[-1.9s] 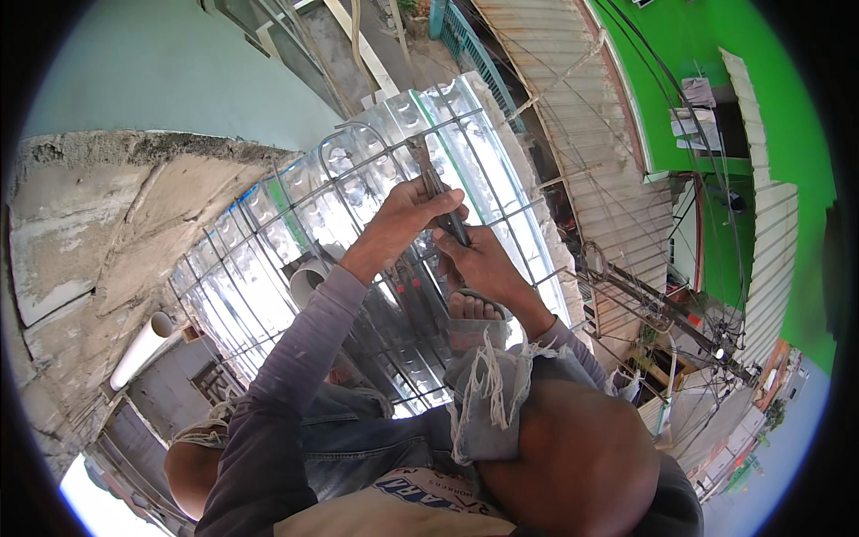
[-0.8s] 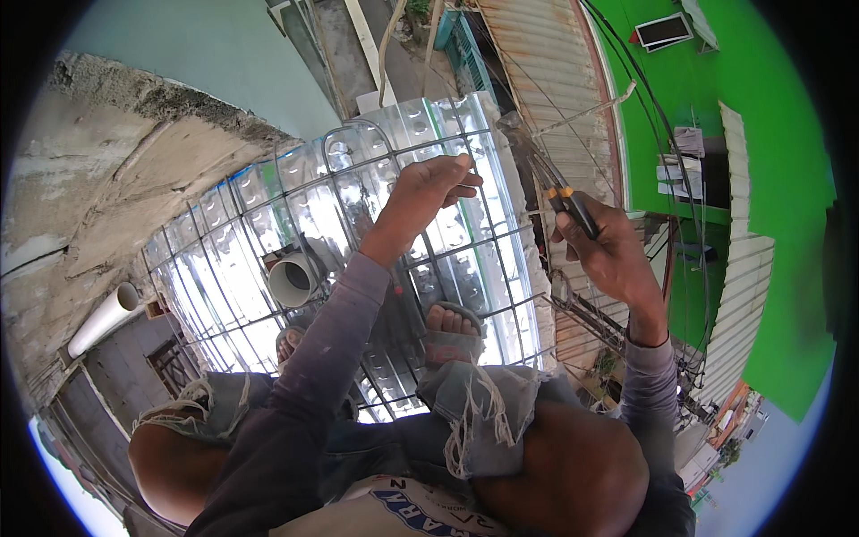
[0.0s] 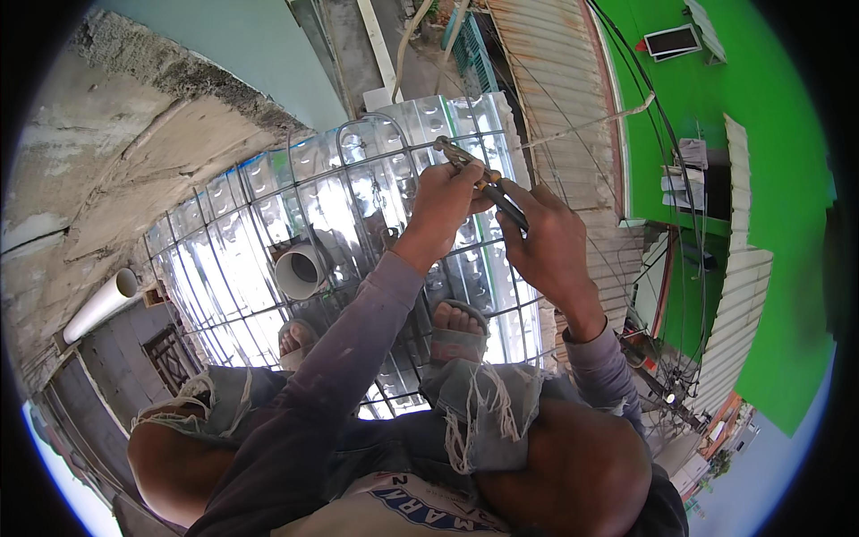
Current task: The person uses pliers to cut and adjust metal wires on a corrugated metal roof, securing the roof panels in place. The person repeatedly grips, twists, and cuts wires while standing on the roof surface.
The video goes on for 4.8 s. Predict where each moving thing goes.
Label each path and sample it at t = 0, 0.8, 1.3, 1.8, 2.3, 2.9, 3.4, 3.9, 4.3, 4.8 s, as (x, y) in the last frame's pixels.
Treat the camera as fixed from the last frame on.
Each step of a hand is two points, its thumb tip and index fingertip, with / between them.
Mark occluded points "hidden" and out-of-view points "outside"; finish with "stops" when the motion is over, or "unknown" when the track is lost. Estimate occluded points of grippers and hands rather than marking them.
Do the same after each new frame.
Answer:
black pliers with yellow bands: (483, 177) (503, 128) (497, 119) (496, 113) (495, 79) (476, 108) (466, 74) (460, 73) (460, 72) (452, 80)
black pliers with red bands: (403, 282) (403, 282) (403, 282) (403, 282) (403, 282) (403, 282) (392, 283) (472, 265) (496, 218) (465, 193)
left hand: (481, 159)/(490, 171) (498, 124)/(506, 130) (490, 113)/(498, 116) (486, 110)/(498, 111) (476, 81)/(469, 71) (515, 41)/(513, 52) (484, 28)/(478, 47) (469, 23)/(466, 46) (473, 33)/(466, 42) (452, 32)/(447, 46)
right hand: (511, 218)/(509, 185) (530, 154)/(533, 152) (510, 145)/(534, 142) (507, 129)/(544, 115) (500, 61)/(517, 52) (419, 273)/(438, 268) (398, 310)/(408, 285) (485, 304)/(492, 262) (489, 220)/(499, 218) (455, 135)/(459, 136)

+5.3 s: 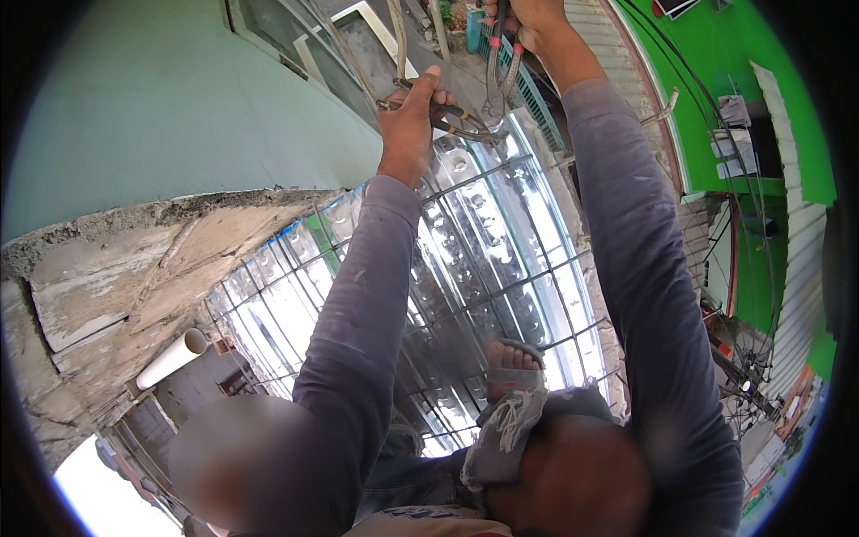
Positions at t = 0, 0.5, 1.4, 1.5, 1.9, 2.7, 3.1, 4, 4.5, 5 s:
black pliers with yellow bands: (450, 118) (445, 122) (433, 123) (433, 122) (438, 117) (432, 86) (442, 70) (434, 76) (414, 80) (423, 74)
black pliers with red bands: (502, 56) (492, 77) (490, 126) (491, 125) hidden hidden hidden hidden hidden hidden
left hand: (431, 75)/(438, 83) (430, 84)/(437, 97) (427, 86)/(437, 100) (426, 87)/(436, 100) (427, 78)/(433, 95) (441, 71)/(441, 82) (457, 53)/(450, 80) (456, 60)/(447, 79) (428, 57)/(415, 74) (427, 56)/(418, 78)
right hand: outside (477, 24)/(478, 33) (462, 115)/(461, 118) (460, 119)/(458, 120) (459, 102)/(458, 101) (461, 93)/(464, 91) (464, 86)/(469, 84) (458, 75)/(467, 72) (438, 55)/(449, 51) (436, 54)/(451, 53)

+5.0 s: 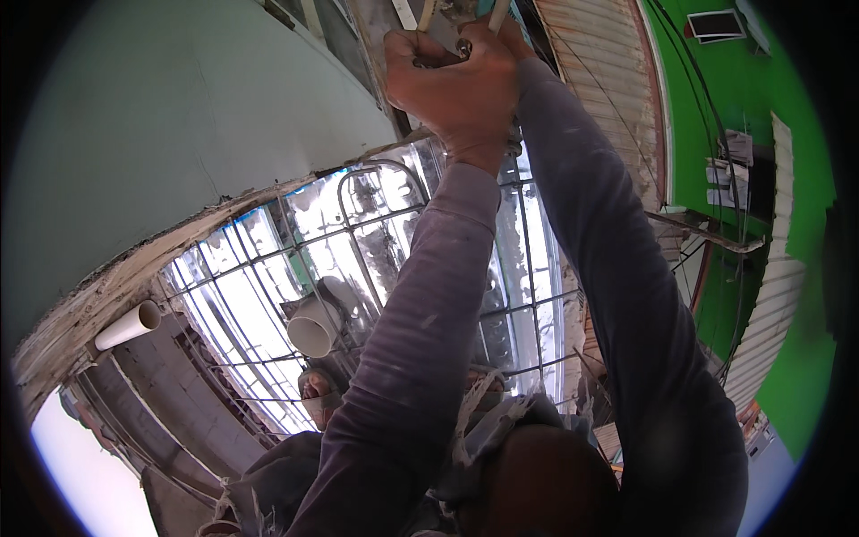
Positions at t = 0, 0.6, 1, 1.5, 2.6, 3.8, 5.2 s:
black pliers with yellow bands: (448, 55) (434, 57) (438, 64) (470, 128) (462, 121) (464, 128) (507, 125)
black pliers with red bands: hidden hidden hidden (508, 91) (502, 75) (513, 90) (518, 65)
left hand: (460, 32)/(441, 60) (456, 34)/(429, 65) (462, 38)/(435, 69) (408, 57)/(386, 78) (373, 54)/(351, 65) (398, 77)/(373, 90) (528, 47)/(496, 75)
right hand: (459, 21)/(477, 24) (469, 15)/(475, 17) outside/(468, 4) (451, 4)/(462, 9) (478, 6)/(483, 10) (480, 16)/(487, 17) outside/(532, 2)

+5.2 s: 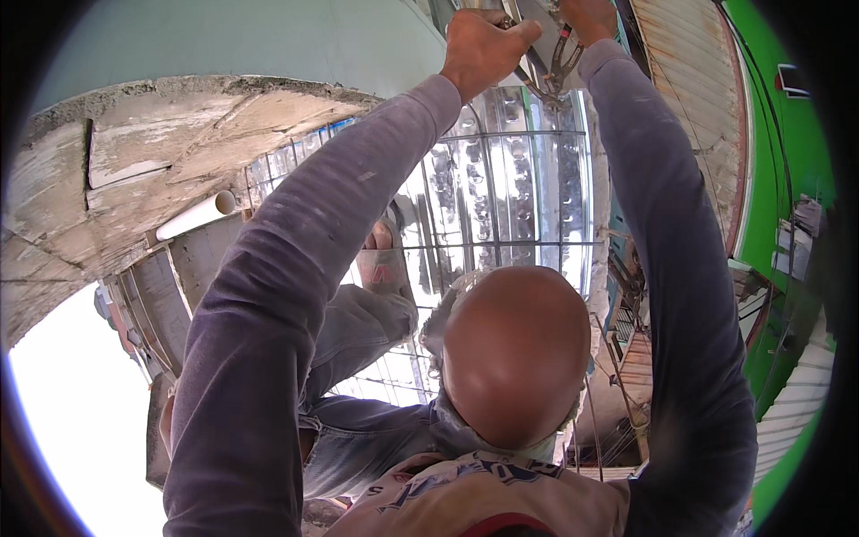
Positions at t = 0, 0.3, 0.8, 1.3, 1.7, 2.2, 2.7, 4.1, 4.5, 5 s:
black pliers with yellow bands: (528, 77) (516, 81) (537, 36) (507, 68) (505, 68) (502, 79) (509, 81) (501, 61) (498, 64) (504, 70)
black pliers with red bands: (565, 54) (545, 57) (548, 59) (550, 61) (522, 51) (528, 61) (531, 56) (524, 36) (515, 3) outside
left hand: (539, 24)/(521, 43) (532, 28)/(507, 40) (558, 43)/(529, 56) (514, 42)/(518, 54) (510, 42)/(518, 60) (509, 59)/(520, 72) (511, 60)/(521, 75) (528, 55)/(527, 79) (520, 58)/(513, 79) (524, 63)/(518, 82)
right hand: outside/(578, 4) (545, 4)/outside (551, 35)/(562, 41) (556, 37)/(559, 50) (497, 38)/(506, 48) (494, 32)/(504, 36) (498, 21)/(508, 25) outside/(522, 4) outside outside/(570, 7)

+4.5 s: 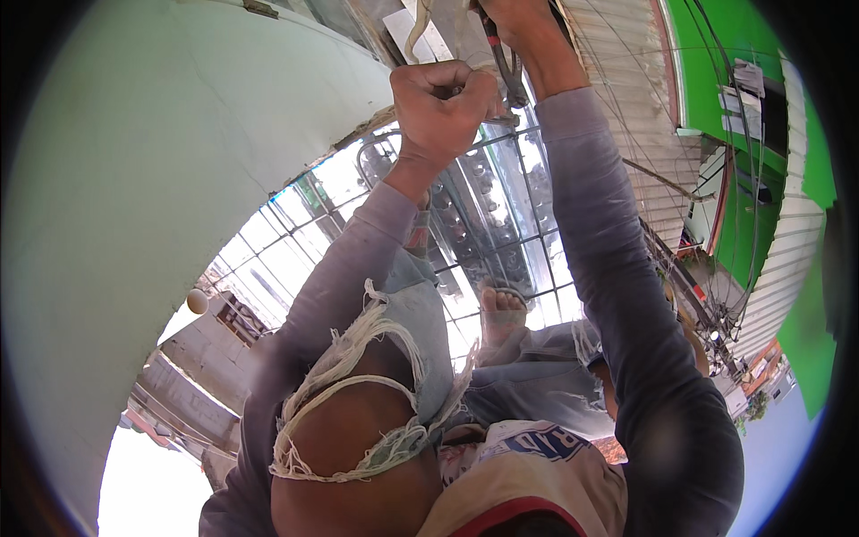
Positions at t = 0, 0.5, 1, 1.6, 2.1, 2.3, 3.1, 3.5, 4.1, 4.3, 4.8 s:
black pliers with yellow bands: (459, 94) (468, 100) (482, 113) (487, 123) (487, 144) (516, 146) (514, 172) (479, 146) (445, 205) (407, 166) (507, 160)
black pliers with red bands: (503, 59) (535, 64) (537, 56) (548, 192) (468, 274) (474, 285) (493, 262) stops
left hand: (484, 80)/(482, 111) (489, 84)/(488, 112) (490, 74)/(490, 104) (481, 97)/(487, 99) (527, 146)/(523, 151) (562, 155)/(540, 162) (534, 168)/(538, 158) (451, 164)/(452, 144) (430, 125)/(460, 148) (372, 87)/(404, 107) (535, 133)/(540, 145)
right hand: outside outside/(542, 7) outside (533, 78)/(531, 91) (480, 208)/(491, 226) (486, 206)/(510, 203) (508, 159)/(504, 148) (579, 145)/(545, 159) (459, 213)/(454, 171) (402, 265)/(438, 167) (471, 204)/(465, 196)

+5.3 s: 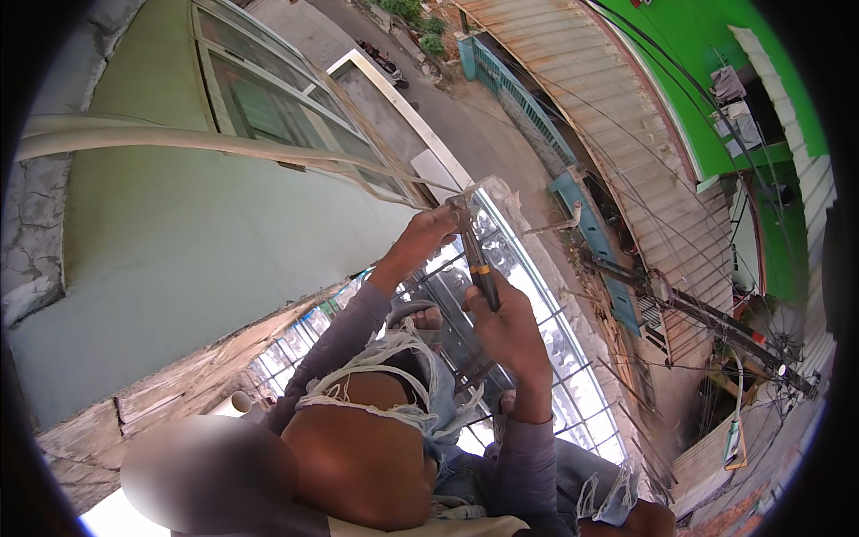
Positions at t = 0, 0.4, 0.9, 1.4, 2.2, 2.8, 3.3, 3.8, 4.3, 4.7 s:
black pliers with yellow bands: (478, 262) (492, 248) (501, 251) (495, 254) (703, 239) (538, 192) (520, 173) (486, 186) (466, 206) hidden
left hand: (455, 215)/(466, 215) (463, 211)/(480, 216) (468, 208)/(473, 225) (481, 204)/(484, 217) (468, 206)/(480, 217) (469, 208)/(485, 219) (464, 206)/(484, 216) (464, 196)/(482, 202) (477, 202)/(489, 208) (476, 204)/(487, 210)
right hand: (471, 289)/(471, 279) (482, 277)/(478, 273) (490, 279)/(487, 279) (485, 283)/(482, 285) (666, 263)/(653, 206) (573, 212)/(547, 180) (571, 176)/(522, 157) (515, 166)/(505, 162) (508, 177)/(500, 162) (488, 182)/(471, 151)

